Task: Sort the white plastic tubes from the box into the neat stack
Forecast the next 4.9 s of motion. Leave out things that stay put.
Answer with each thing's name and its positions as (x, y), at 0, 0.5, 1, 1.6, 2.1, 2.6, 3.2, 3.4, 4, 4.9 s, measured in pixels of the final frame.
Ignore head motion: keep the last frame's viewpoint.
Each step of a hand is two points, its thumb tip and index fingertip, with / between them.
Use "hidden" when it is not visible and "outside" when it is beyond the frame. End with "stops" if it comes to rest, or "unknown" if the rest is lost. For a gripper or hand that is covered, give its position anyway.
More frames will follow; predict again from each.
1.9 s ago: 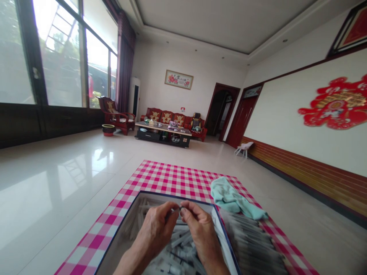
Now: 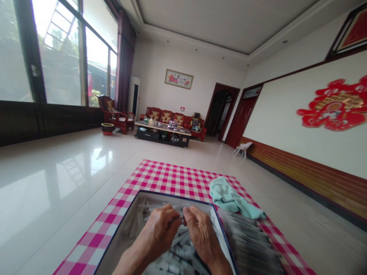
translucent white pen tube: (177, 218) (177, 219) (178, 218) (179, 217) (182, 208) (163, 202) (165, 200) (166, 200) (176, 211) (180, 219)
small black pen plug: hidden hidden hidden hidden hidden hidden hidden hidden (190, 208) (189, 217)
left hand: (178, 217)/(177, 231) (178, 219)/(178, 232) (178, 219)/(178, 232) (178, 220)/(179, 231) (176, 208)/(176, 207) (170, 197)/(168, 193) (171, 200)/(169, 203) (173, 202)/(170, 199) (178, 214)/(180, 206) (182, 223)/(183, 234)
right hand: (187, 208)/(187, 225) (186, 209)/(188, 227) (186, 210)/(187, 225) (185, 210)/(187, 226) (195, 202)/(194, 222) (171, 217)/(164, 242) outside unknown

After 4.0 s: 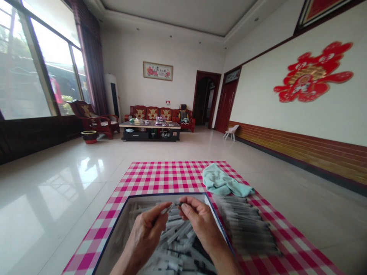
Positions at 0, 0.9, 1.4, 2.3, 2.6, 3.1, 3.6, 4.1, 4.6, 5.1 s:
translucent white pen tube: (166, 210) (170, 217) (159, 212) (161, 213) (162, 213) (165, 214) (168, 214) (170, 216) (172, 222) (172, 226)
small black pen plug: (179, 205) (179, 214) hidden hidden hidden hidden hidden hidden hidden hidden
clear pen cap: hidden hidden hidden hidden hidden hidden (183, 207) (179, 207) (180, 216) (180, 223)
left hand: (168, 213)/(171, 204) (172, 222)/(175, 232) (163, 215)/(165, 225) (163, 215)/(165, 225) (163, 215)/(166, 225) (165, 215)/(171, 217) (169, 217)/(176, 210) (171, 219)/(176, 225) (174, 223)/(167, 241) (172, 229)/(167, 249)
right hand: (182, 203)/(178, 201) (183, 214)/(177, 213) (192, 229)/(185, 230) (175, 257)/(169, 244) (173, 249)/(167, 250) (184, 220)/(175, 215) (184, 202)/(183, 199) (182, 203)/(182, 200) (181, 217)/(179, 212) (183, 225)/(175, 220)

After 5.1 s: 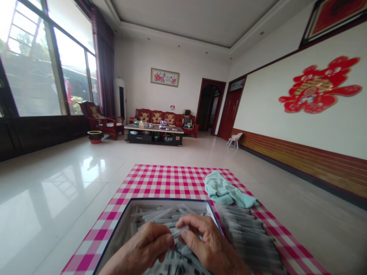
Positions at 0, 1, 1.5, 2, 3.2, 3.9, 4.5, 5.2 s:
translucent white pen tube: (174, 233) (180, 224) (180, 223) (178, 211) hidden hidden hidden hidden
clear pen cap: (183, 230) hidden hidden (184, 206) hidden hidden hidden hidden
translucent white pen tube: hidden hidden hidden hidden hidden (159, 248) (173, 250) (175, 246)
left hand: (174, 236)/(168, 257) (177, 229)/(176, 241) (176, 225)/(178, 237) (174, 221)/(175, 199) (163, 215)/(167, 219) (152, 255)/(153, 266) (169, 263)/(171, 265) (167, 248)/(173, 247)
right hand: (185, 232)/(178, 227) (185, 215)/(185, 230) (185, 211)/(181, 220) (177, 213)/(172, 218) (238, 219)/(229, 217) (201, 273)/outside (201, 273)/outside (190, 273)/(182, 274)

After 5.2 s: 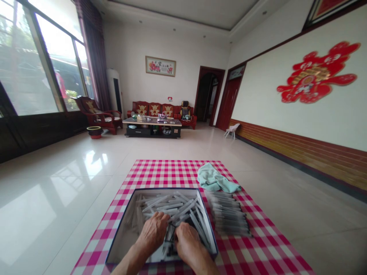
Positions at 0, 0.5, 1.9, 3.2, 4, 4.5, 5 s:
translucent white pen tube: (171, 221) (164, 215) (175, 215) (169, 212) (170, 215) (172, 212) (172, 216)
left hand: (164, 222)/(169, 222) (159, 216)/(164, 213) (167, 222)/(171, 216) (166, 217)/(169, 211) (167, 214)/(169, 218) stops
right hand: (181, 237)/(176, 238) (179, 240)/(173, 237) (187, 209)/(183, 210) (181, 233)/(176, 232) (175, 223)/(172, 223) (177, 215)/(176, 215) (176, 217)/(174, 216)

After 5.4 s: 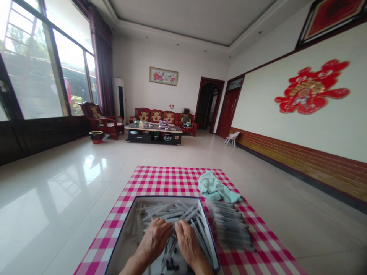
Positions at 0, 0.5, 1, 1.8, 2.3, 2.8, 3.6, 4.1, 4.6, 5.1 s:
translucent white pen tube: (174, 225) (173, 225) (173, 227) (174, 224) (167, 220) (159, 215) (160, 210) (169, 216) (172, 220) (172, 224)
clear pen cap: hidden hidden hidden hidden hidden hidden hidden (183, 213) (182, 217) (178, 221)
left hand: (170, 229)/(172, 234) (169, 229)/(173, 229) (169, 229)/(171, 232) (170, 229)/(174, 229) (163, 212)/(163, 225) (160, 211)/(164, 211) (158, 216)/(161, 208) (166, 223)/(171, 214) (169, 227)/(175, 219) (168, 227)/(170, 233)
right hand: (178, 221)/(176, 234) (178, 223)/(177, 233) (177, 224)/(175, 233) (177, 220)/(177, 236) (176, 220)/(174, 238) (177, 220)/(170, 239) (161, 242)/(156, 238) (182, 215)/(181, 211) (182, 216)/(182, 212) (178, 219)/(177, 217)

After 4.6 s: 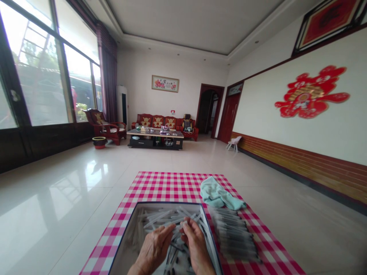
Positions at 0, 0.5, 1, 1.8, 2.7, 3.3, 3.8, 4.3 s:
translucent white pen tube: (174, 227) (174, 232) (175, 232) (203, 211) hidden hidden hidden hidden
clear pen cap: (183, 224) (180, 228) (194, 217) (215, 201) hidden hidden hidden hidden
left hand: (171, 234)/(177, 226) (169, 235)/(171, 241) (170, 235)/(171, 242) (169, 231)/(166, 212) (167, 231)/(169, 220) (164, 230)/(169, 223) (172, 236)/(176, 236) (166, 230)/(173, 221)
right hand: (184, 223)/(183, 219) (179, 226)/(178, 224) (178, 227)/(177, 227) (211, 203)/(208, 200) (228, 219)/(221, 219) (203, 245)/(197, 241) (181, 237)/(176, 235) (175, 232)/(173, 224)

